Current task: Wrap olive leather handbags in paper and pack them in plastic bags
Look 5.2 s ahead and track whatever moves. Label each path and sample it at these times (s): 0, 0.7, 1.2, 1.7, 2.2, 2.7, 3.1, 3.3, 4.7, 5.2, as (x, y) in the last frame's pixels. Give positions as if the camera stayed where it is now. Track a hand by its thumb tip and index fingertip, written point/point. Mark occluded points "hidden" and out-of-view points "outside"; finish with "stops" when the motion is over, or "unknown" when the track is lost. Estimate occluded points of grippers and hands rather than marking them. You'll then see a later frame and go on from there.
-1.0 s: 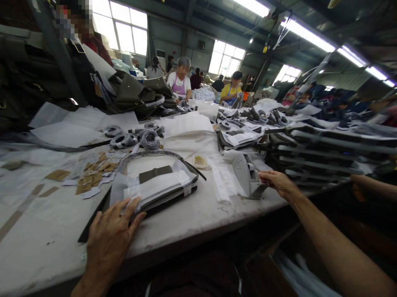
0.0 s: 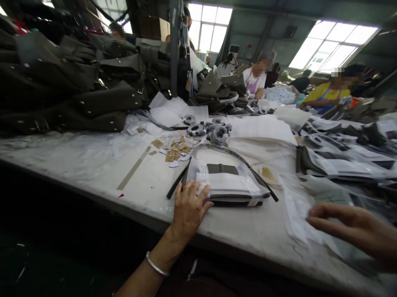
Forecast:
olive handbag wrapped in white paper: (223, 181) (223, 181) (223, 181) (223, 181) (221, 182) (224, 182) (229, 213) (229, 212) (223, 213) (223, 213)
left hand: (209, 201)/(209, 187) (212, 204)/(209, 186) (211, 202)/(209, 186) (210, 202)/(210, 186) (209, 202)/(209, 187) (206, 171)/(204, 165) (205, 190)/(204, 188) (208, 190)/(202, 189) (162, 132)/(161, 135) (162, 122)/(161, 124)

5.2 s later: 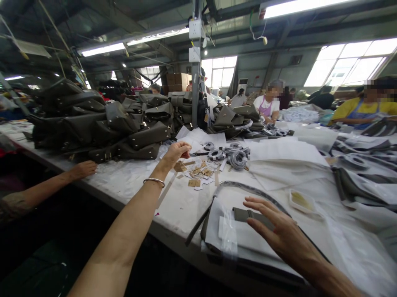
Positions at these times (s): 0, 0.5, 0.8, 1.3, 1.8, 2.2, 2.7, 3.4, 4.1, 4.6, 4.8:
brown and white hang tag: hidden (208, 190) (208, 181) (212, 184) (236, 196) (244, 198) (231, 204) (234, 210) (217, 188) (214, 193) (215, 194)
left hand: (191, 150)/(189, 151) (196, 153)/(194, 155) (213, 162)/(210, 163) (211, 178)/(217, 175) (203, 179)/(206, 175) (208, 189)/(210, 189) (217, 193)/(220, 191) (212, 190)/(211, 193) (214, 185)/(211, 190) (214, 184)/(213, 186) (215, 185)/(218, 185)
right hand: (249, 216)/(242, 204) (231, 192)/(226, 182) (214, 174)/(216, 160) (226, 167)/(227, 169) (239, 175)/(244, 180) (246, 169)/(248, 176) (221, 198)/(222, 200) (231, 206)/(226, 198) (216, 180)/(220, 186) (209, 189)/(215, 189) (212, 186)/(215, 189)

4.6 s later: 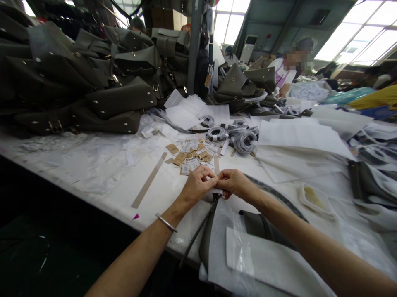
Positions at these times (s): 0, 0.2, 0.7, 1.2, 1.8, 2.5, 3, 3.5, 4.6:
olive handbag wrapped in white paper: (268, 254) (268, 254) (268, 254) (268, 254) (268, 254) (268, 254) (267, 252) (288, 262) (289, 270)
brown and white hang tag: (216, 191) (218, 191) (213, 185) (208, 187) (207, 188) hidden hidden (224, 199) (224, 199)
left hand: (218, 180)/(217, 182) (220, 183)/(224, 182) (216, 179)/(212, 180) (210, 175)/(202, 178) (217, 179)/(207, 181) (244, 216)/(238, 195) outside/(244, 229) outside/(282, 254) outside/(318, 267)
right hand: (210, 184)/(217, 184) (213, 180)/(216, 183) (214, 181)/(219, 179) (211, 179)/(216, 185) (252, 185)/(248, 183) outside/(330, 257) outside/(304, 258) (334, 295)/(328, 255) (294, 280)/(283, 231)

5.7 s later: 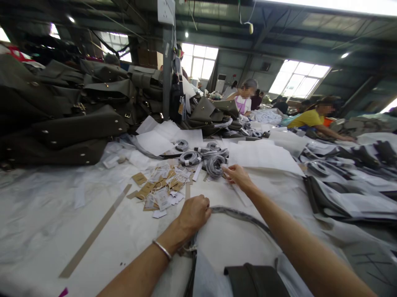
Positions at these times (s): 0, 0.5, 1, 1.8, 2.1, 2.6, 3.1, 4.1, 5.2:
coiled wrapped shoulder strap: (216, 167) (226, 182) (216, 225) (215, 223) (218, 224) (221, 222) (220, 222) (220, 221) (219, 217)
short paper strip: hidden hidden hidden hidden hidden hidden hidden (224, 181) (214, 220)
left hand: (207, 209)/(208, 210) (206, 208)/(209, 210) (209, 205)/(210, 209) (211, 209)/(212, 207) (212, 211)/(212, 207) (212, 212)/(212, 207) (211, 212)/(212, 208) (211, 211)/(212, 208) (212, 208)/(214, 204)
right hand: (223, 168)/(225, 172) (222, 179)/(218, 177) (220, 214)/(215, 202) (218, 211)/(217, 206) (220, 211)/(218, 206) (204, 181)/(207, 181) (205, 184)/(208, 180) (228, 179)/(227, 178) (230, 229)/(222, 230)

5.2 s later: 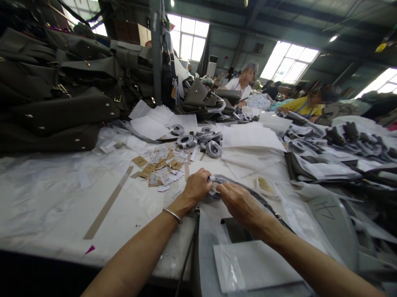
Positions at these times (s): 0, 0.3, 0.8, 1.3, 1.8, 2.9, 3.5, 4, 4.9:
coiled wrapped shoulder strap: (215, 188) (214, 185) (211, 185) (215, 190) (216, 188) (216, 195) (218, 200) (219, 204) (219, 204)
short paper strip: (211, 188) (209, 198) (204, 200) hidden hidden (215, 171) (221, 178) (223, 185) (222, 195)
left hand: (209, 181)/(211, 178) (209, 181)/(211, 178) (208, 182)/(210, 180) (212, 183)/(213, 180) (212, 172)/(209, 183) (215, 180)/(210, 183) (218, 183)/(214, 185) (218, 194)/(217, 186) (222, 191)/(219, 190)
right hand: (225, 193)/(218, 195) (216, 196)/(213, 197) (212, 197)/(210, 198) (218, 182)/(214, 184) (222, 181)/(213, 178) (219, 184)/(220, 185) (219, 187)/(222, 185) (220, 188)/(221, 190) (227, 194)/(219, 195)

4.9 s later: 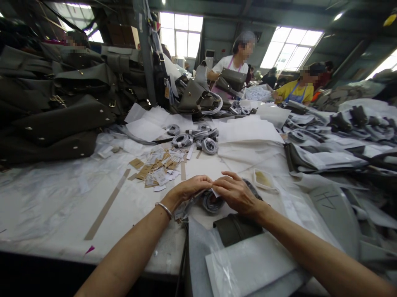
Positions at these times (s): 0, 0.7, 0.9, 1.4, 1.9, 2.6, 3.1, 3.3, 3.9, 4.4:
olive handbag wrapped in white paper: (243, 247) (248, 263) (249, 264) (247, 260) (245, 261) (248, 269) (251, 275) (252, 275) (246, 280) (242, 275)
coiled wrapped shoulder strap: (212, 201) (220, 199) (218, 204) (216, 195) (216, 193) (217, 195) (218, 197) (220, 195) (225, 196) (221, 197)
short paper strip: (215, 192) (227, 194) (226, 197) (216, 189) (215, 186) (216, 189) (217, 191) (221, 191) (222, 198) (217, 198)
left hand: (215, 188)/(213, 187) (226, 195)/(219, 185) (226, 199)/(220, 189) (221, 191)/(212, 185) (221, 188)/(211, 182) unknown
right hand: (219, 190)/(212, 192) (222, 201)/(225, 211) (226, 206)/(232, 216) (312, 242)/(305, 244) (390, 238)/(390, 249) outside unknown

